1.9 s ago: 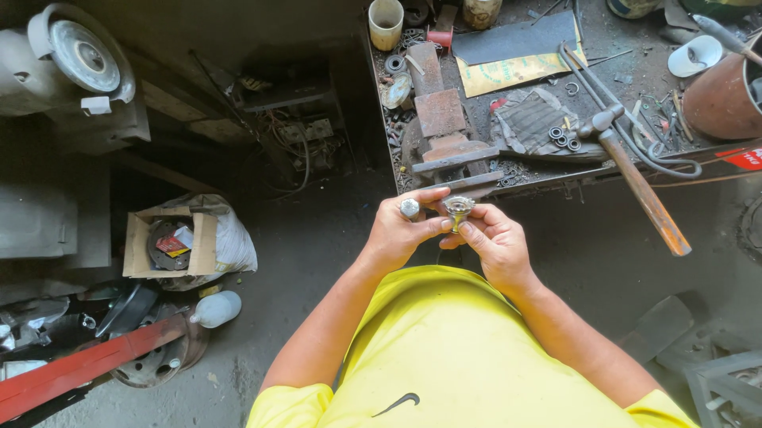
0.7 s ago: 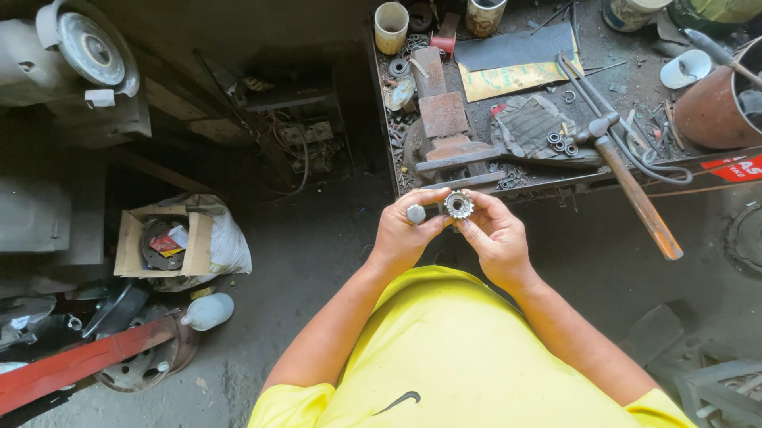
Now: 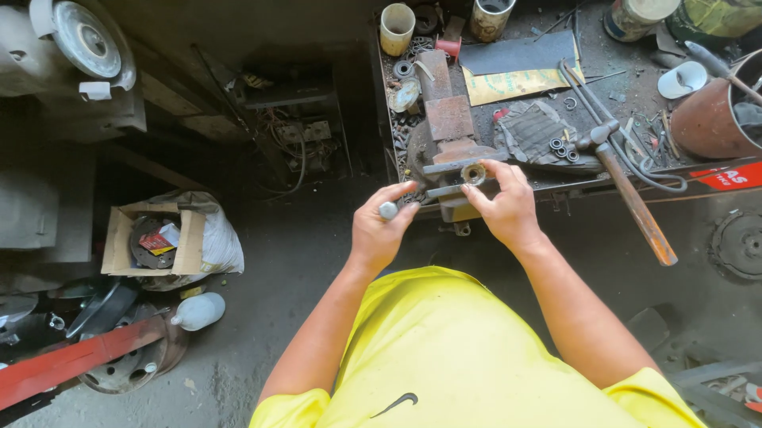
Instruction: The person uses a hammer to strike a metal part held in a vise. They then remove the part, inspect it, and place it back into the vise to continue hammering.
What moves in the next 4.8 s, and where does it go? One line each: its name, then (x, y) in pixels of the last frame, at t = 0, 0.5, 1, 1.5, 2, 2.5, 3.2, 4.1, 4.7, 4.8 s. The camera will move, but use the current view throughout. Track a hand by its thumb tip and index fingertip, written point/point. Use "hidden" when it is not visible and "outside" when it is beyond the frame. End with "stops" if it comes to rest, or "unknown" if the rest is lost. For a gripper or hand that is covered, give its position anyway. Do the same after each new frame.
small toothed metal gear part: (473, 175) (467, 176) (466, 177) (468, 175) (469, 175) hidden hidden (483, 180) (474, 190) (471, 190)
steel punch with hex head: (388, 210) (368, 221) (446, 180) (455, 178) (455, 145) (485, 152) (477, 154) (429, 195) (428, 202) (428, 204)
left hand: (416, 207)/(415, 182) (392, 218)/(387, 196) (447, 184)/(458, 166) (449, 185)/(459, 169) (477, 139)/(484, 141) (516, 139)/(516, 161) (510, 145)/(508, 168) (468, 202)/(460, 172) (475, 207)/(461, 190) (471, 210)/(456, 193)
right hand: (465, 188)/(482, 163) (463, 187)/(476, 164) (462, 185)/(475, 166) (480, 179)/(478, 167) (476, 176)/(475, 163) (481, 173)/(482, 172) (488, 178)/(485, 173) (496, 193)/(493, 163) (485, 197)/(484, 174) (484, 197)/(482, 175)

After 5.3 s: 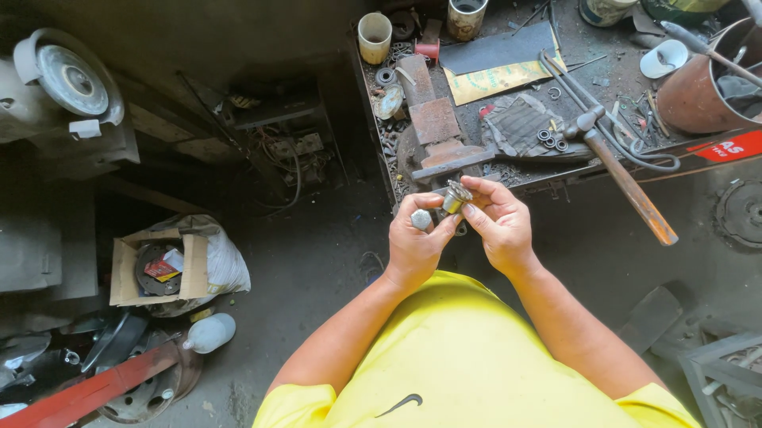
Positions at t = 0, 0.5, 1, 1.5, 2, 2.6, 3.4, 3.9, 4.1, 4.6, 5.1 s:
small toothed metal gear part: (456, 197) (448, 201) (417, 206) (405, 198) (402, 184) (401, 175) (329, 216) (341, 208) (361, 189) (440, 112) (440, 109)
steel punch with hex head: (421, 220) (416, 221) (376, 218) (369, 204) (368, 210) (367, 202) (300, 245) (309, 232) (330, 209) (431, 115) (419, 108)
grey work glove with red cuff: (520, 126) (520, 126) (520, 126) (520, 126) (514, 110) (575, 89) (474, 50) (432, 107) (429, 108) (505, 124) (507, 136)
left hand: (455, 218)/(439, 201) (449, 220)/(437, 198) (411, 217)/(410, 203) (398, 202)/(401, 196) (391, 195)/(393, 187) (388, 187)/(391, 178) (322, 226)/(326, 217) (336, 215)/(337, 207) (360, 196)/(354, 186) (434, 129)/(433, 112) (439, 130)/(432, 107)
right hand: (466, 206)/(468, 179) (460, 214)/(460, 189) (470, 213)/(466, 201) (510, 180)/(509, 171) (517, 109)/(519, 105) (589, 73)/(577, 71) (470, 72)/(461, 66) (440, 103)/(434, 98) (441, 109)/(431, 105) (508, 121)/(508, 113) (494, 136)/(497, 120)

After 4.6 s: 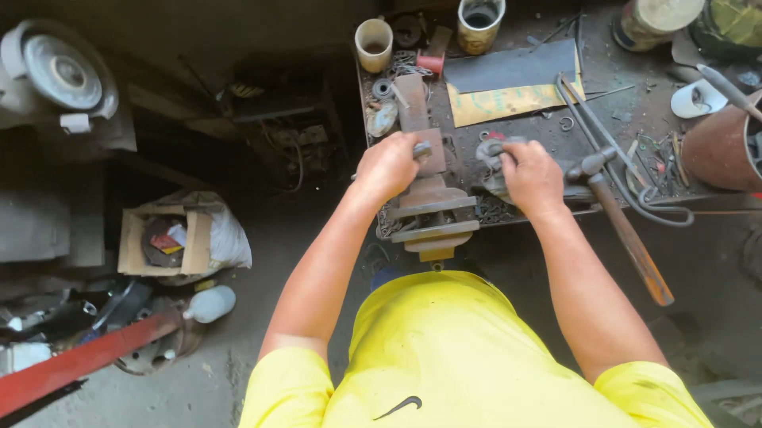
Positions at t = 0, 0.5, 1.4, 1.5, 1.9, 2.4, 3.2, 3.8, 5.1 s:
small toothed metal gear part: (423, 151) (422, 149) (405, 154) (404, 157) (398, 158) (394, 156) (391, 159) (403, 157) (417, 154)
steel punch with hex head: (416, 150) (403, 142) (303, 238) (299, 248) (280, 236) (274, 241) (277, 248) (360, 167) (397, 152)
wooden-handled ball-peen hammer: (624, 229) (624, 229) (624, 229) (624, 229) (624, 229) (624, 229) (624, 229) (624, 229) (614, 199)
left hand: (416, 165)/(419, 146) (422, 168)/(417, 142) (323, 245)/(317, 233) (318, 254)/(314, 245) (296, 244)/(295, 237) (289, 247)/(290, 240) (290, 253)/(292, 246) (374, 172)/(377, 162) (414, 167)/(410, 147)
right hand: (503, 157)/(505, 148) (486, 172)/(492, 154) (418, 162)/(416, 143) (418, 164)/(414, 145) (414, 164)/(408, 146) (406, 159)/(407, 139) (402, 161)/(398, 145) (507, 172)/(502, 160) (613, 219)/(632, 206)

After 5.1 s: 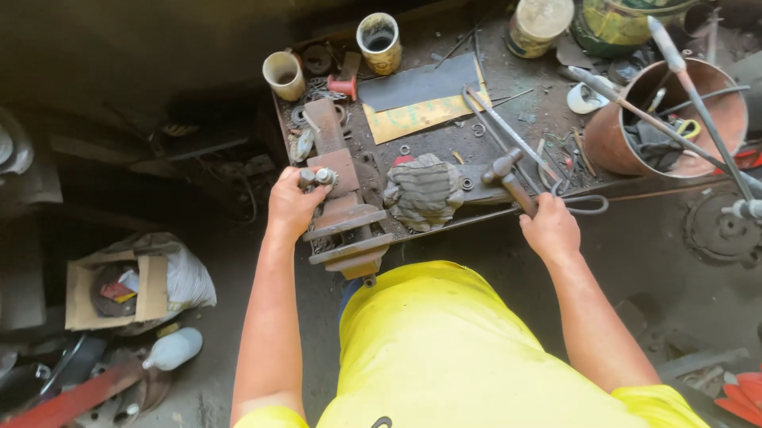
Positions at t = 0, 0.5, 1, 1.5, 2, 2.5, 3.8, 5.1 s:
wooden-handled ball-peen hammer: (524, 200) (525, 202) (476, 207) (335, 189) (328, 187) (327, 191) (453, 254) (499, 238)
right hand: (524, 219)/(539, 204) (523, 218)/(531, 198) (459, 198)/(460, 187) (343, 205)/(331, 168) (342, 209)/(329, 171) (344, 211)/(331, 174) (452, 250)/(468, 220) (494, 238)/(508, 226)

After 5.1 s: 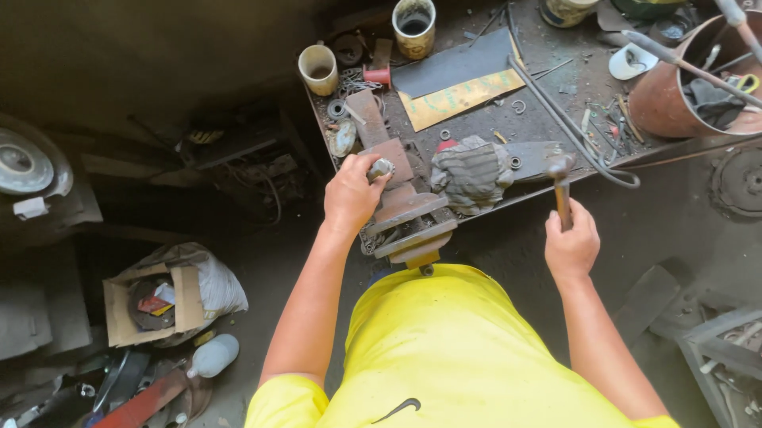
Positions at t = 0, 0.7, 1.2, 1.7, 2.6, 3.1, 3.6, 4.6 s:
small toothed metal gear part: (383, 169) (374, 171) (391, 191) (396, 210) (414, 227) (415, 228) (418, 229) (403, 233)
steel punch with hex head: (374, 171) (339, 168) (345, 194) (349, 226) (388, 241) (389, 244) (391, 253) (378, 263)
wooden-handled ball-peen hammer: (564, 212) (564, 184) (545, 207) stops
left hand: (388, 178)/(379, 158) (368, 172)/(369, 171) (393, 203)/(381, 185) (403, 223)/(387, 211) (427, 249)/(401, 234) (429, 247)/(403, 233) (430, 251)/(406, 234) (414, 251)/(388, 243)
right hand: (554, 213)/(569, 199) (555, 194)/(570, 173) (478, 201)/(483, 171) (416, 231)/(417, 190) (418, 236)/(413, 213) (428, 227)/(417, 214) (430, 226)/(419, 216) (413, 229)/(407, 223)

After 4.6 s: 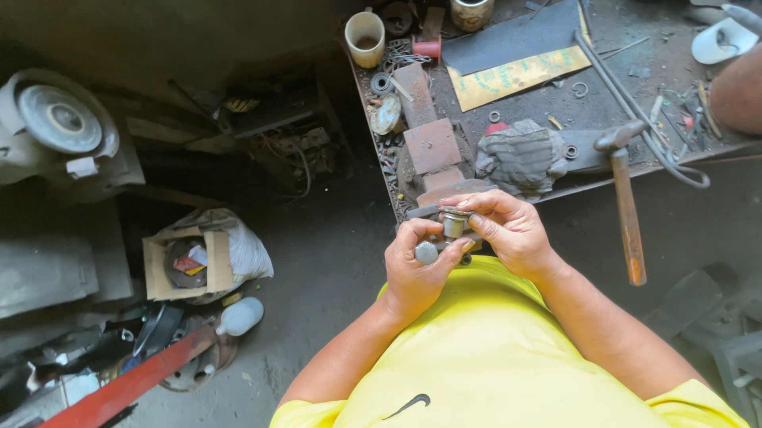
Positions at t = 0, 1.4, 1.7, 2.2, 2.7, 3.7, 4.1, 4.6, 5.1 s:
small toothed metal gear part: (456, 222) (449, 234) (440, 229) (448, 215) (462, 213) (433, 224) (402, 242) (434, 237) (456, 227)
steel punch with hex head: (426, 252) (419, 256) (409, 263) (412, 250) (416, 251) (413, 276) (372, 278) (395, 269) (422, 250)
left hand: (465, 243)/(438, 231) (457, 246)/(434, 236) (455, 245)/(428, 237) (461, 236)/(436, 227) (447, 230)/(437, 219) (429, 258)/(415, 263) (407, 265)/(389, 245) (438, 262)/(422, 240) (461, 246)/(449, 223)
right hand: (468, 220)/(463, 212) (456, 227)/(445, 222) (455, 229)/(438, 209) (458, 224)/(443, 210) (459, 232)/(451, 212) (443, 230)/(437, 209) (417, 251)/(409, 222) (434, 253)/(441, 221) (450, 243)/(454, 214)

